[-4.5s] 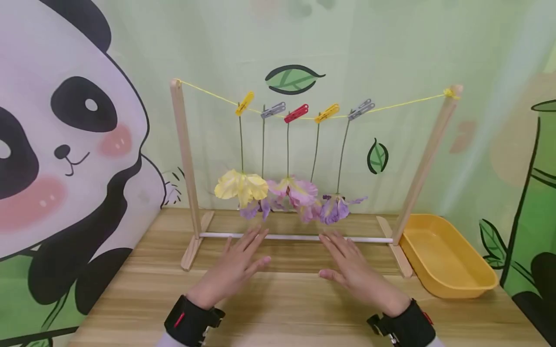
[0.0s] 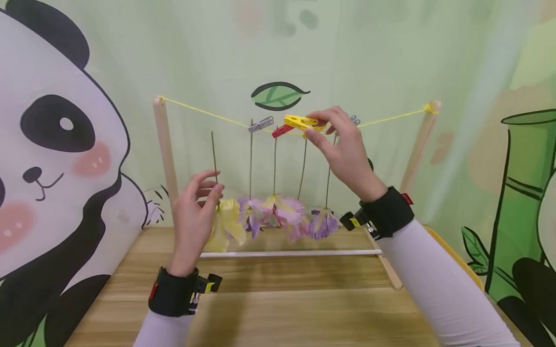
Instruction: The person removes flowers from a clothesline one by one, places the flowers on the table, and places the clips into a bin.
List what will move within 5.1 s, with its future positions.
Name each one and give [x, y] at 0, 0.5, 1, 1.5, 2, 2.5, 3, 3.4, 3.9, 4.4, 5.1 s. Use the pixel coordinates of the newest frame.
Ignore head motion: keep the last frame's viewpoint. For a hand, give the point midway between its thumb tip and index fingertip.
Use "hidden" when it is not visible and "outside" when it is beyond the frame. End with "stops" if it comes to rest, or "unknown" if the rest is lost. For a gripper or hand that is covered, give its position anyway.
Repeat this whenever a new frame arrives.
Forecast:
yellow artificial flower: [226, 220] [236, 236] [240, 252] [238, 274] [249, 286] [243, 288] [238, 289] [235, 289] [239, 287] [247, 303] [247, 303]
yellow clothespin: [301, 122] [373, 144] [418, 165] [438, 185] [429, 199] [422, 216] [419, 227] [415, 241] [413, 246] [415, 257] [415, 257]
left hand: [222, 179] [230, 194] [240, 205] [259, 230] [274, 248] [279, 269] [278, 281] [279, 288] [281, 287] [282, 266] [268, 239]
right hand: [301, 130] [366, 150] [407, 170] [427, 188] [420, 200] [413, 216] [407, 226] [406, 238] [405, 242] [401, 231] [381, 218]

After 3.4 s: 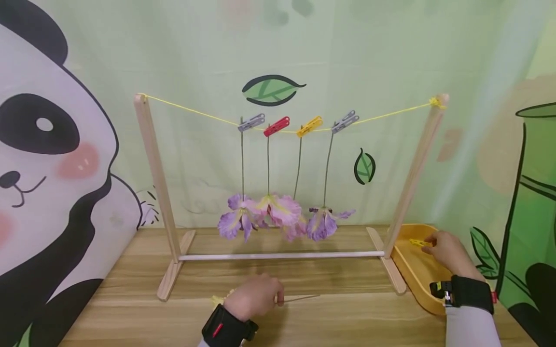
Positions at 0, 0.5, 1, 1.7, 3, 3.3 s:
yellow artificial flower: [222, 301] [228, 298] [232, 318] stops
yellow clothespin: [420, 243] [418, 248] [419, 261] [419, 261] hidden hidden
left hand: [274, 294] [277, 292] [277, 271] [261, 243] [239, 183] [237, 156]
right hand: [410, 239] [409, 243] [405, 233] [383, 220] [304, 157] [285, 126]

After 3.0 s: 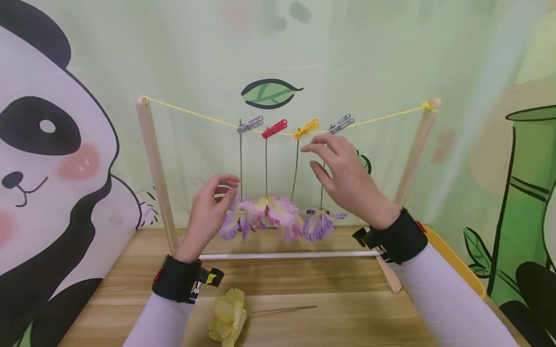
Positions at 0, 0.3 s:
left hand: [238, 183] [236, 158]
right hand: [301, 159] [283, 129]

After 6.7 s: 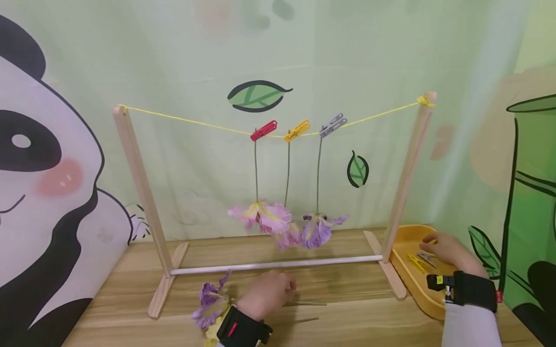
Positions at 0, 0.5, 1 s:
left hand: [291, 282] [299, 267] [278, 227]
right hand: [407, 238] [388, 219] [369, 216]

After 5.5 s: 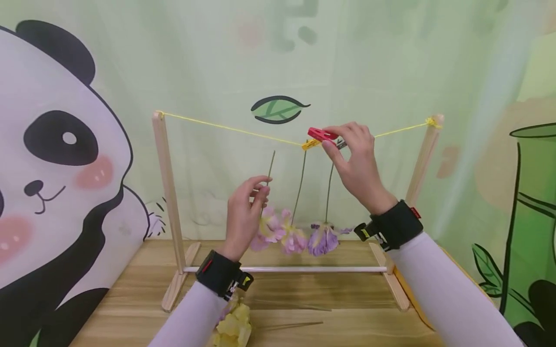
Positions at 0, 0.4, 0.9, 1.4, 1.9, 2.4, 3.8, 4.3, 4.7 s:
pink artificial flower: [268, 227] [266, 242] [266, 248] [263, 254] [257, 262] [221, 262] [222, 286] stops
red clothespin: [321, 135] [344, 155] [376, 173] [402, 195] [435, 193] [454, 201] [430, 274] stops
left hand: [268, 183] [266, 195] [264, 206] [259, 214] [275, 226] [287, 255] [283, 285] [291, 260] [290, 237]
right hand: [317, 141] [337, 160] [366, 177] [390, 196] [421, 194] [441, 204] [427, 238] [423, 218] [402, 210]

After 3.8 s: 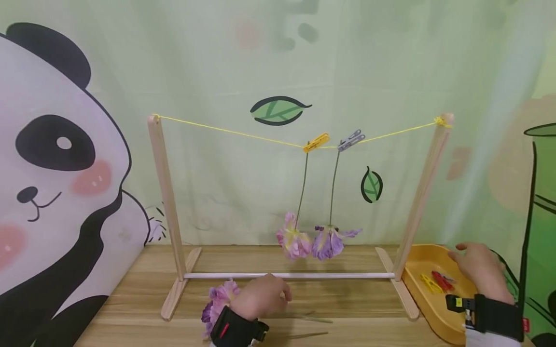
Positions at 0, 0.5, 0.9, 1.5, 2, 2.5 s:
left hand: [285, 293] [294, 267] [292, 242] [289, 216] [290, 189] [298, 173]
right hand: [436, 242] [432, 222] [410, 214] [365, 202] [338, 164] [314, 144]

